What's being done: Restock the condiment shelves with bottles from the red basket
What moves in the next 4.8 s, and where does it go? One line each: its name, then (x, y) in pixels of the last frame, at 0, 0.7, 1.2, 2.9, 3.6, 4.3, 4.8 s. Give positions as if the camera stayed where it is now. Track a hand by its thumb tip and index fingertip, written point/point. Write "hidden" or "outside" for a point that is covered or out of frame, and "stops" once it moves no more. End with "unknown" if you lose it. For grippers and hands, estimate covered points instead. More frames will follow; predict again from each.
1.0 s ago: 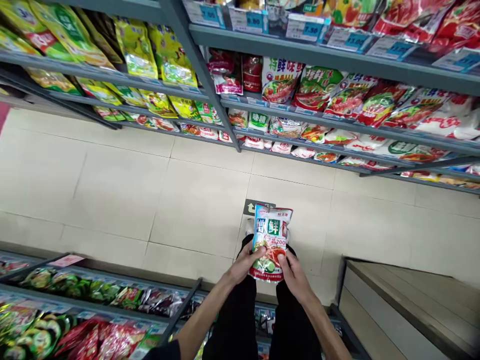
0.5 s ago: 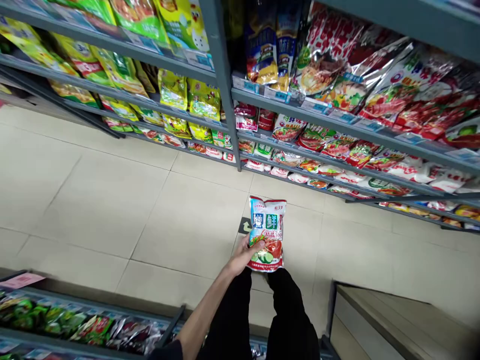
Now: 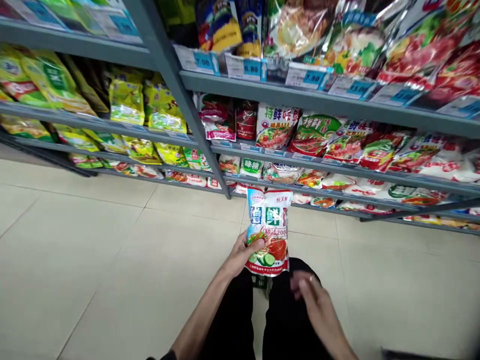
white, red and blue seasoning bag: (268, 231) (286, 213) (288, 209) (292, 202) (284, 145) (277, 124) (275, 129)
white and red seasoning bag with green lettering: (275, 127) (260, 122) (250, 119) hidden (240, 118) (239, 113) (243, 118)
right hand: (300, 288)/(291, 283) (291, 221)/(288, 211) (292, 214)/(289, 206) (293, 214)/(291, 204) (280, 150)/(282, 142) (275, 127)/(291, 110) (263, 136)/(270, 108)

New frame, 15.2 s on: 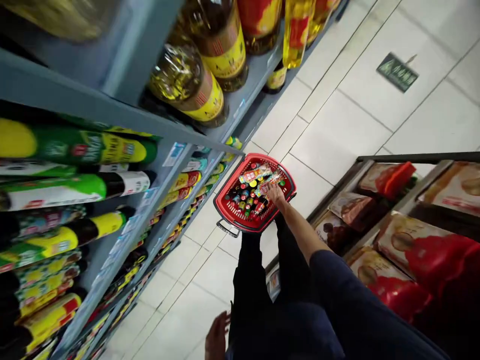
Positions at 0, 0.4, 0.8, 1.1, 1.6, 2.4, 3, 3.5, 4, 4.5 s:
green checkered oyster sauce squeeze bottle: hidden (274, 177) (246, 230) outside hidden hidden hidden hidden hidden hidden

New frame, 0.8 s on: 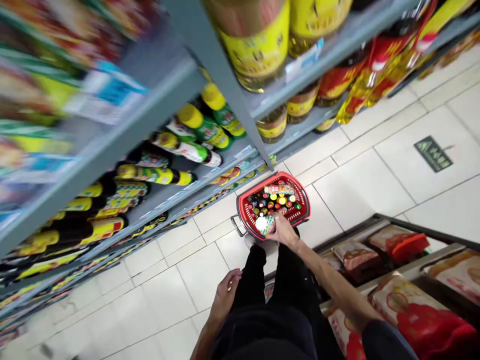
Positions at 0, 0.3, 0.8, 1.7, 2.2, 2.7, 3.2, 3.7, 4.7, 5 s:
green checkered oyster sauce squeeze bottle: (266, 225) (146, 356) hidden hidden hidden hidden hidden hidden hidden hidden
left hand: (239, 273)/(240, 270) outside/(179, 331) unknown
right hand: (268, 234)/(269, 215) (139, 358)/(172, 306) unknown

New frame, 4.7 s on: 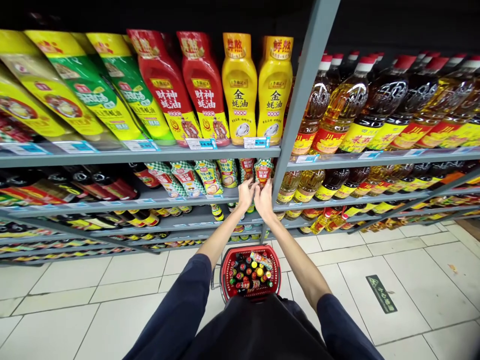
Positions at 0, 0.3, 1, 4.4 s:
green checkered oyster sauce squeeze bottle: (261, 260) (261, 260) (261, 260) (235, 234)
left hand: (259, 183)/(260, 179) (260, 184)/(260, 181) (256, 186)/(254, 182) (229, 239)/(229, 232)
right hand: (258, 187)/(268, 178) (257, 187)/(268, 182) (261, 202)/(262, 195) (237, 232)/(238, 224)

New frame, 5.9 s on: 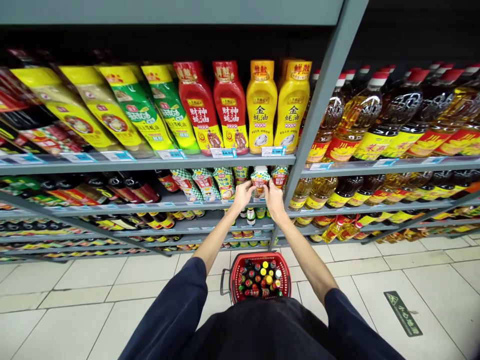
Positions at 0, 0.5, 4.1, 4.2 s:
left hand: (256, 186)/(258, 183) (257, 184)/(258, 179) (214, 323)/(219, 327) (210, 315)/(215, 320)
right hand: (265, 185)/(269, 177) (264, 193)/(264, 186) (250, 285)/(252, 281) (252, 286)/(253, 282)

